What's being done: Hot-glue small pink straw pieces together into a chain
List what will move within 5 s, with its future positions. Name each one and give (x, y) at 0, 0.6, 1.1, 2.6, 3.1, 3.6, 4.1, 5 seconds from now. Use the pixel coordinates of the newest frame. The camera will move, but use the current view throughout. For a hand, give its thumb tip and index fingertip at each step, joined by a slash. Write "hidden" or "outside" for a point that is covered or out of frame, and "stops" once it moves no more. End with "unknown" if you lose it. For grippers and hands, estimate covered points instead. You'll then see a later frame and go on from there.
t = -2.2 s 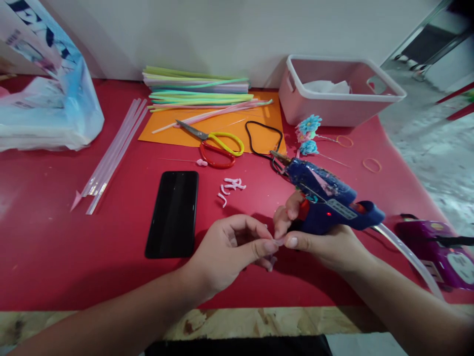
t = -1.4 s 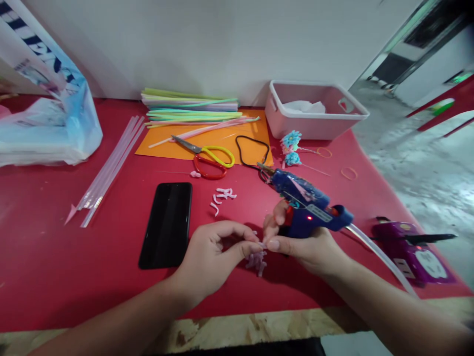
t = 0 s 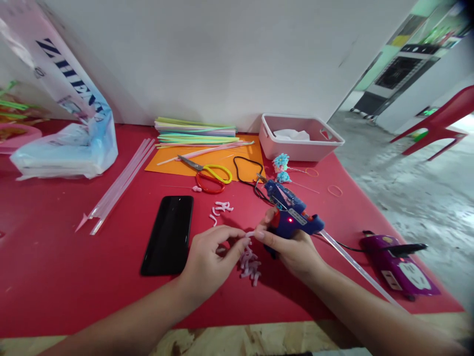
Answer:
blue hot glue gun: (289, 210) (299, 220) (297, 242) (282, 249) (284, 248) (289, 254) (284, 252) (283, 251)
small pink straw piece: (250, 234) (235, 220) stops
left hand: (245, 240)/(246, 241) (234, 222)/(234, 227) (214, 218)/(226, 220) (232, 227)/(224, 238) (233, 228)/(225, 239) (233, 228)/(226, 238) stops
right hand: (256, 234)/(265, 223) (273, 229)/(269, 231) (271, 246)/(272, 250) (267, 247)/(266, 244) stops

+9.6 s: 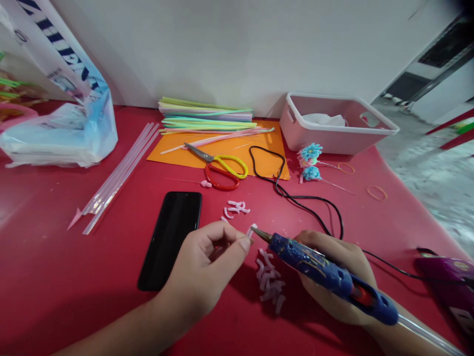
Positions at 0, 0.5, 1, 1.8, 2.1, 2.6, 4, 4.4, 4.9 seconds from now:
blue hot glue gun: (323, 271) (325, 273) (324, 272) (324, 271) (323, 271) (322, 271) (319, 273) (341, 265) (327, 236)
small pink straw piece: (251, 230) (252, 233) (253, 232) (253, 232) (252, 232) (251, 228) (250, 228) (259, 239) (286, 281)
left hand: (252, 243)/(239, 257) (254, 246)/(241, 258) (253, 244)/(240, 258) (250, 240)/(239, 259) (252, 239)/(239, 257) (250, 237)/(240, 254) (251, 236)/(240, 256) (265, 248)/(250, 262) (300, 292)/(283, 313)
right hand: (297, 264)/(299, 263) (299, 268)/(299, 265) (299, 266)/(300, 263) (297, 266)/(298, 263) (297, 267)/(297, 262) (298, 268)/(298, 263) (298, 267)/(296, 266) (297, 259)/(300, 259) (303, 282)/(301, 264)

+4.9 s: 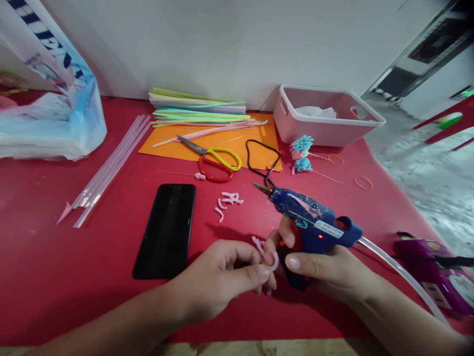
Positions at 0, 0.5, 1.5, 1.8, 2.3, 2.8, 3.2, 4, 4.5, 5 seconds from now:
blue hot glue gun: (313, 220) (312, 222) (311, 216) (330, 233) (316, 257) (314, 259) (311, 260) (323, 240) (297, 154) (283, 141)
small pink straw piece: (275, 263) (278, 275) (277, 256) (250, 219) (248, 214) (248, 215) (247, 217) (250, 219) (252, 221) (255, 226)
left hand: (287, 271)/(271, 292) (285, 267)/(277, 281) (271, 261)/(266, 273) (252, 230)/(245, 237) (247, 226)/(246, 229) (245, 227)/(245, 234) (242, 226)/(241, 236) (246, 230)/(243, 239) (245, 232)/(246, 242) (249, 234)/(249, 245)
right hand: (289, 262)/(289, 247) (287, 275)/(293, 252) (284, 247)/(287, 241) (284, 234)/(289, 238) (290, 257)/(286, 255) (288, 258)/(285, 254) (287, 260)/(283, 255) (292, 239)/(289, 239) (280, 168)/(291, 183) (270, 157)/(280, 163)

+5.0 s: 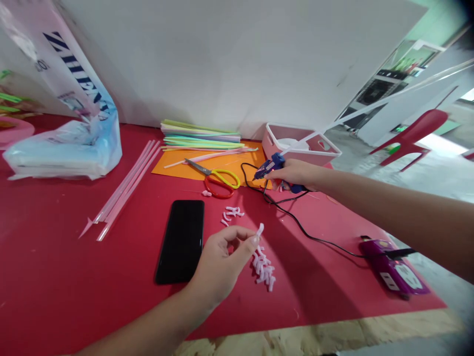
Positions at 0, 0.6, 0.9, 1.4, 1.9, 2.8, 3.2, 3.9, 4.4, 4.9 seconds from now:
blue hot glue gun: (274, 167) (266, 162) (264, 161) (268, 162) (270, 163) (316, 249) (312, 259) stops
small pink straw piece: (260, 230) (261, 231) (261, 232) (260, 231) (261, 232) (250, 219) (258, 224) stops
left hand: (256, 236)/(256, 246) (260, 239)/(257, 246) (259, 238)/(257, 246) (257, 238)/(256, 247) (258, 239)/(256, 246) (247, 226)/(248, 235) (255, 233)/(255, 246) (255, 237)/(254, 245) (254, 237)/(253, 246) (257, 236)/(257, 242)
right hand: (265, 178)/(273, 183) (257, 180)/(265, 175) (258, 178)/(264, 174) (261, 179)/(268, 175) (263, 177)/(273, 178) (287, 254)/(286, 251) (293, 262)/(285, 257) (288, 264)/(282, 257) (287, 260)/(284, 257) (291, 260)/(287, 258)

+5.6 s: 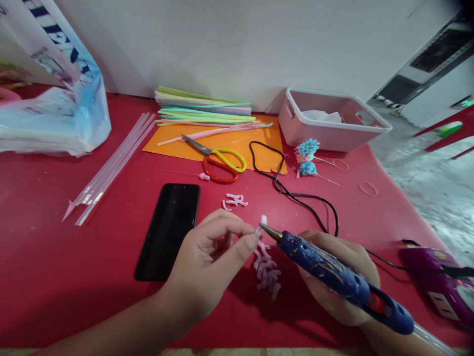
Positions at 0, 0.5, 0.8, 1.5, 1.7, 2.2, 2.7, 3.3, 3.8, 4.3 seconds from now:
blue hot glue gun: (336, 273) (338, 274) (339, 273) (338, 265) (348, 242) (328, 237) (325, 236) (328, 235) (342, 264) (337, 281)
small pink straw piece: (262, 223) (263, 227) (263, 227) (264, 228) (270, 236) (286, 270) (285, 269) (287, 269) (263, 224) (265, 225)
left hand: (258, 235)/(256, 244) (260, 237)/(259, 248) (258, 238)/(257, 248) (257, 238)/(256, 248) (257, 241)/(262, 251) (264, 261)/(279, 273) (281, 272)/(279, 276) (280, 268)/(278, 277) (262, 233)/(257, 235) (262, 233)/(257, 235)
right hand: (303, 267)/(297, 262) (304, 267)/(298, 264) (305, 267)/(301, 267) (304, 257)/(304, 262) (295, 244)/(298, 251) (292, 260)/(290, 274) (289, 258)/(290, 276) (293, 258)/(292, 272) (298, 256)/(296, 260) (301, 273)/(299, 273)

